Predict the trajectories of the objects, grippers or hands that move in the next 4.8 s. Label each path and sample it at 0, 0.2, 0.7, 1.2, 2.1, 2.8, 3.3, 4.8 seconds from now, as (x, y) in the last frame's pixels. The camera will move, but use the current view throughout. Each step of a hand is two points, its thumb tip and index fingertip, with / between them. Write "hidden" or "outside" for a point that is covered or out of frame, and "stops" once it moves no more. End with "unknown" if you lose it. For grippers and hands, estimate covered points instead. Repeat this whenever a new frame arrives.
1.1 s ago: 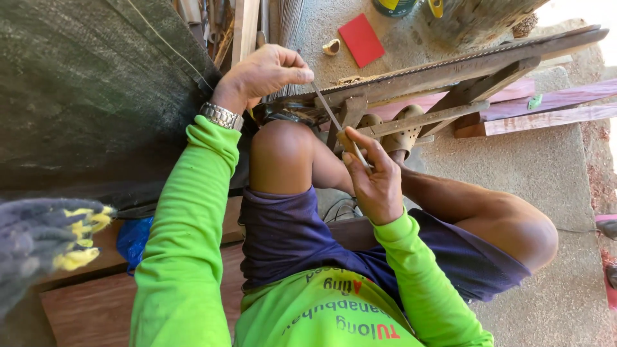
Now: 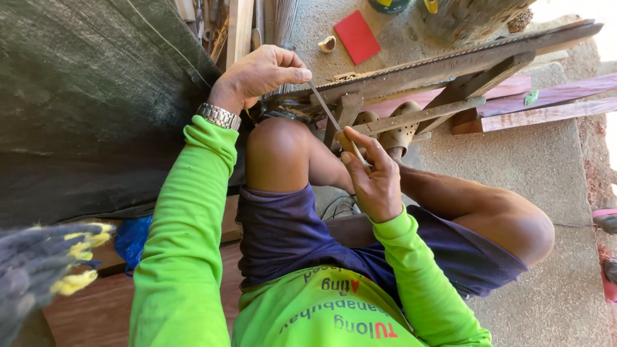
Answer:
metal hand file with wooden handle: (335, 124) (340, 132) (318, 94) (344, 128) (338, 115) (320, 90) (343, 129) (324, 98)
left hand: (309, 76)/(307, 80) (314, 81)/(311, 85) (290, 41)/(289, 46) (317, 78)/(313, 82) (312, 68)/(309, 71) (295, 42)/(293, 47) (316, 78)/(312, 82) (296, 46)/(293, 53)
right hand: (347, 156)/(350, 129) (350, 160)/(352, 133) (331, 122)/(333, 93) (353, 157)/(356, 130) (349, 148)/(353, 121) (331, 121)/(333, 94) (354, 158)/(356, 132) (336, 122)/(337, 97)

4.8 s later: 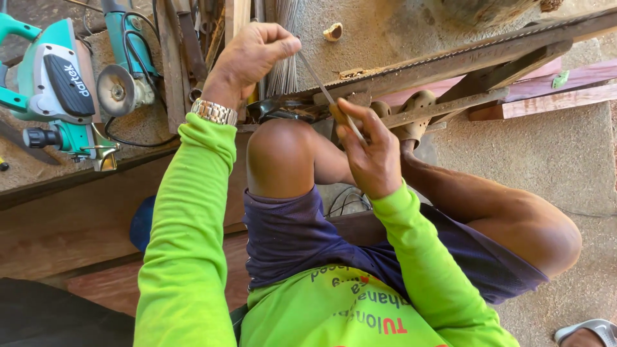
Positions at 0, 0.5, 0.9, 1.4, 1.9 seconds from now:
metal hand file with wooden handle: (331, 101) (351, 122) (351, 132) (341, 105) (351, 135)
left hand: (300, 44)/(297, 50) (320, 64)/(317, 68) (323, 79)/(319, 83) (306, 45)/(303, 49) (324, 81)/(320, 85)
right hand: (343, 130)/(344, 102) (365, 157)/(367, 129) (364, 165)/(366, 138) (350, 139)/(353, 108) (362, 167)/(365, 140)

